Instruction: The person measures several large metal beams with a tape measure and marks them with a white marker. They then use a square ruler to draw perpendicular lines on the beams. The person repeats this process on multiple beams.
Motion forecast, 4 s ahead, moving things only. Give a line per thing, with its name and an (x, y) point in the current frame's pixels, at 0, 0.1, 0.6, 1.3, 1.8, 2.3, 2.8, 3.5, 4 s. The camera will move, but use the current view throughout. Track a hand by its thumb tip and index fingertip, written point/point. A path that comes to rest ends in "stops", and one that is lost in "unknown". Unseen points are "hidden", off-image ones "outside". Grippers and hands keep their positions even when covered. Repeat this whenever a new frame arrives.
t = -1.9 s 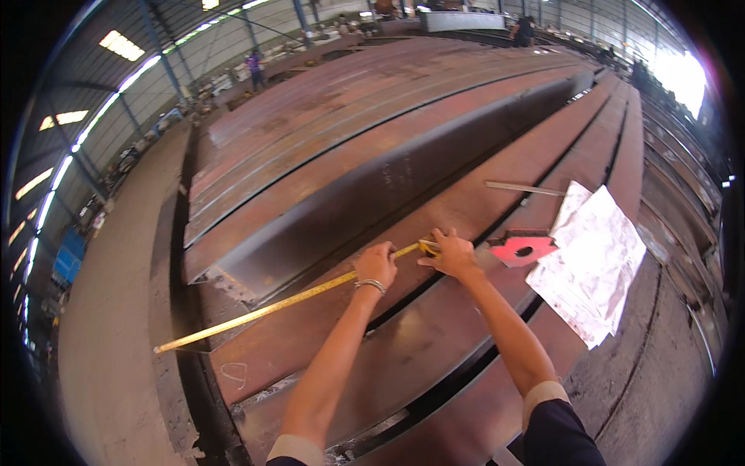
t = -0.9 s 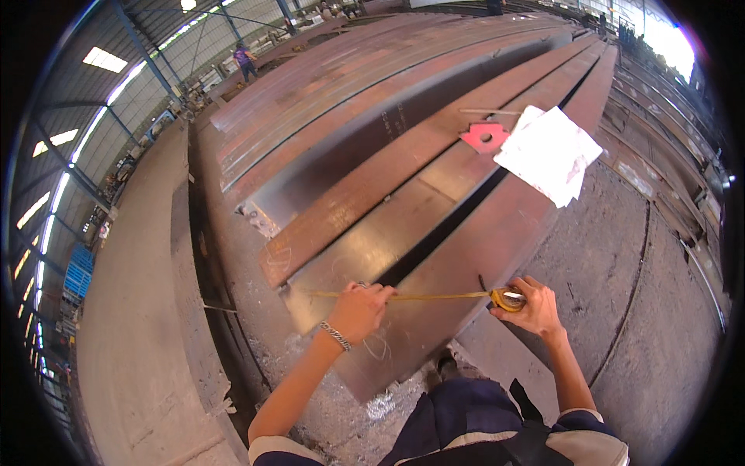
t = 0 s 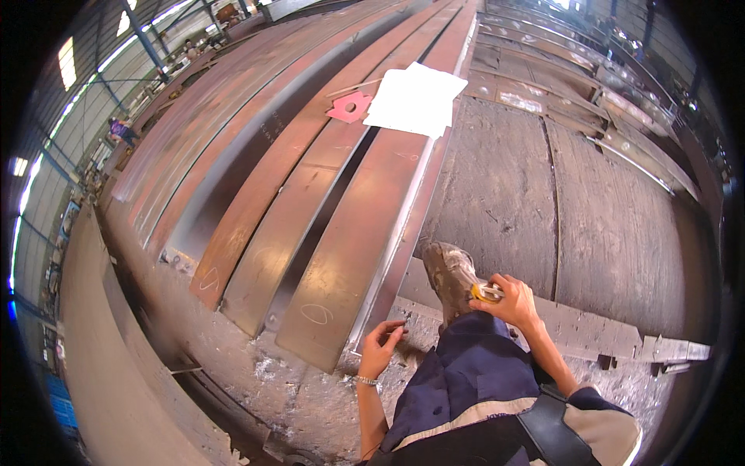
yellow tape measure: (485, 292) (496, 288) (502, 272) (493, 173) (436, 103) (444, 69) stops
stack of white papers: (416, 101) (416, 101) (416, 101) (416, 101) (416, 101) (414, 104) (414, 108) (441, 82) (436, 84)
metal L-shaped square ruler: (355, 86) (355, 86) (355, 86) (355, 86) (355, 86) (355, 86) (355, 86) (355, 86) (371, 98)
white marker: hidden hidden hidden hidden (444, 92) (457, 106) (454, 103) (475, 72) (470, 79)
left hand: (399, 329)/(402, 324) (403, 330)/(404, 325) (400, 378)/(395, 379) (440, 219)/(440, 220) (400, 137)/(387, 149) (383, 140)/(363, 156) (383, 142)/(373, 151) (397, 86)/(397, 94) (388, 93)/(384, 90)
right hand: (474, 304)/(493, 286) (482, 299)/(502, 284) (492, 277)/(514, 262) (486, 167)/(496, 166) (439, 97)/(440, 84) (447, 103)/(454, 114) (443, 109)/(445, 112) (463, 74)/(467, 77) (463, 81)/(466, 85)

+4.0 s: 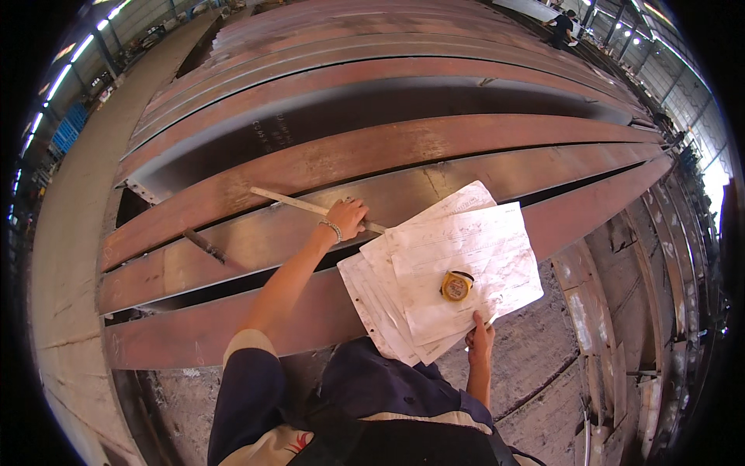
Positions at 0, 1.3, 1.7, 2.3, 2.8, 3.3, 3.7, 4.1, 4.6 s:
metal L-shaped square ruler: (332, 214) (344, 158) (354, 159) (362, 162) (364, 151) (292, 63) (132, 262) (146, 376) (162, 391)
white marker: (490, 320) hidden hidden (482, 361) (507, 349) (531, 336) (497, 248) (331, 333) (280, 401)
left hand: (359, 228)/(362, 218) (290, 95)/(286, 85) (311, 180)/(307, 161) (353, 159)/(355, 156) (359, 154)/(355, 141) (289, 78)/(300, 88) (135, 289)/(149, 278) (163, 395)/(168, 385) (177, 405)/(181, 397)
right hand: (478, 311)/(475, 320) (470, 305)/(471, 310) (472, 309)/(471, 318) (475, 349)/(463, 351) (458, 320)/(456, 321) (528, 323)/(521, 328) (478, 238)/(477, 239) (311, 340)/(312, 339) (271, 413)/(271, 405)

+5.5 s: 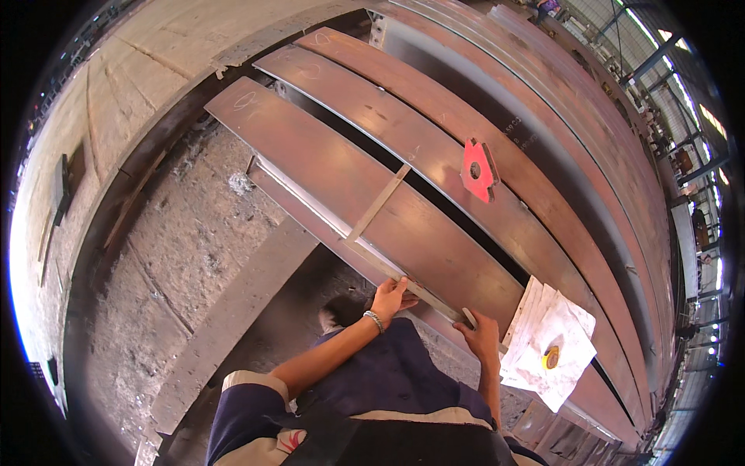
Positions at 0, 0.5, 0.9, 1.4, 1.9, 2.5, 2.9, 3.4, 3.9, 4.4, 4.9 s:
metal L-shaped square ruler: (385, 268) (387, 274) (384, 278) (391, 275) (394, 284) (393, 280) (390, 278) (391, 281) (389, 280) (389, 284) (385, 287)
white marker: (469, 317) (479, 326) (474, 342) (477, 349) (483, 353) (482, 353) stops
left hand: (405, 276)/(412, 280) (409, 277)/(408, 284) (413, 284)/(414, 288) (415, 281)/(416, 289) (419, 289)/(420, 295) (417, 288)/(417, 294) (417, 286)/(416, 292) (433, 297)/(433, 307) (431, 296)/(431, 307) (433, 299)/(432, 310) (437, 305)/(437, 314)
right hand: (455, 323)/(465, 314) (467, 322)/(478, 320) (465, 330)/(458, 335) (471, 330)/(469, 334) (476, 334)/(474, 338) (474, 333)/(473, 337) (472, 333)/(470, 339) stops

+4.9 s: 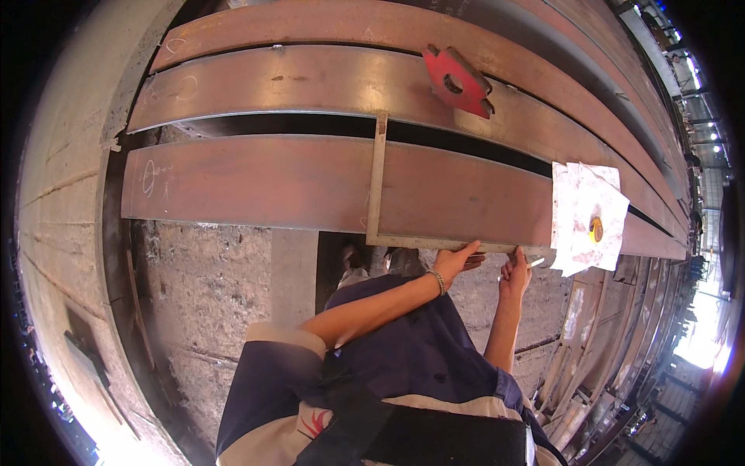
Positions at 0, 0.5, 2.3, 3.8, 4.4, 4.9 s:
metal L-shaped square ruler: (414, 242) (413, 245) (408, 250) (422, 246) (421, 248) (389, 166)
white marker: (534, 263) (535, 265) (409, 184) (379, 139) (375, 141) hidden
right hand: (520, 246)/(518, 251) (520, 248)/(518, 251) (400, 187)/(401, 178) (379, 140)/(382, 134) (372, 149)/(380, 143) (368, 193)/(377, 190)

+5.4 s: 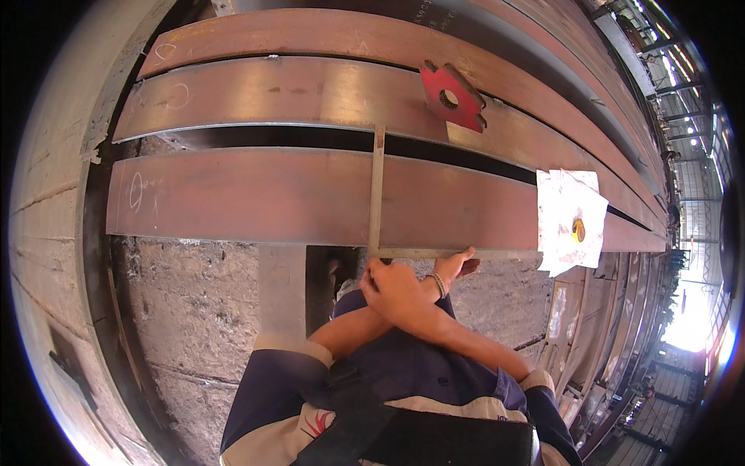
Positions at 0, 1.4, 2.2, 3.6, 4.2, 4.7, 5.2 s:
metal L-shaped square ruler: (417, 253) (371, 245) (372, 245) (301, 239) (308, 239) (311, 247) (315, 242)
red magnetic welding square: (452, 97) (451, 96) (453, 101) (450, 101) (450, 100) (445, 101) (462, 121)
white marker: hidden (479, 63) (482, 86) (463, 73) (515, 61) (451, 73) (485, 120)
left hand: (473, 246)/(473, 250) (412, 230)/(412, 229) (407, 228)/(405, 226) (358, 214)/(362, 213) (358, 217)/(365, 216) stops
right hand: (363, 272)/(371, 269) (447, 94)/(468, 70) (463, 98)/(472, 91) (461, 92)/(470, 85) (498, 62)/(496, 65) (442, 77)/(460, 85) (468, 124)/(483, 129)

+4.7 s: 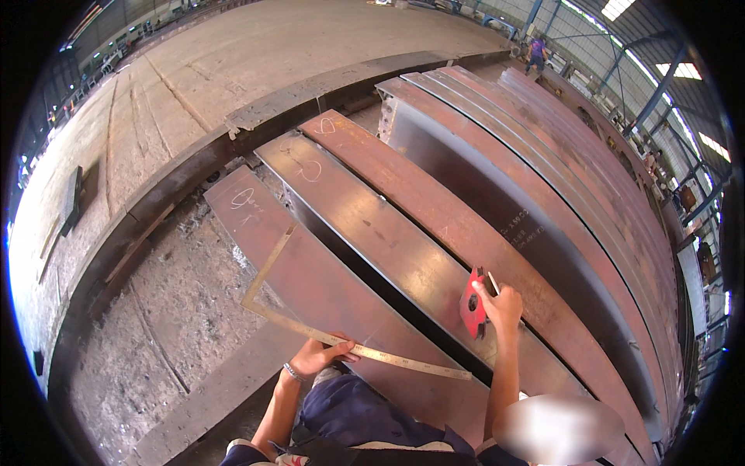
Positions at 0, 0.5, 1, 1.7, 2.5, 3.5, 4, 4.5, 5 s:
metal L-shaped square ruler: (311, 332) (316, 332) (329, 324) (330, 332) (320, 335) (291, 315) (429, 323) (432, 329) (442, 336)
red magnetic welding square: (474, 303) (475, 324) (476, 326) (476, 322) (466, 249) (336, 195) (336, 195) hidden hidden
white marker: (492, 283) (495, 332) (494, 328) (489, 328) (477, 239) (384, 198) (548, 370) (505, 393) (496, 380)
left hand: (351, 343)/(356, 347) (354, 343)/(359, 346) (363, 335)/(365, 339) (361, 348)/(363, 351) (352, 347)/(356, 346) (334, 334)/(341, 330) (463, 346)/(464, 352) (456, 340)/(451, 341) (440, 321)/(438, 327)
right hand: (482, 284)/(495, 296) (479, 329)/(489, 338) (478, 330)/(493, 337) (477, 324)/(489, 332) (465, 241)/(479, 252) (372, 206)/(392, 208) (535, 360)/(531, 367) (502, 381)/(490, 383) (491, 375)/(482, 373)

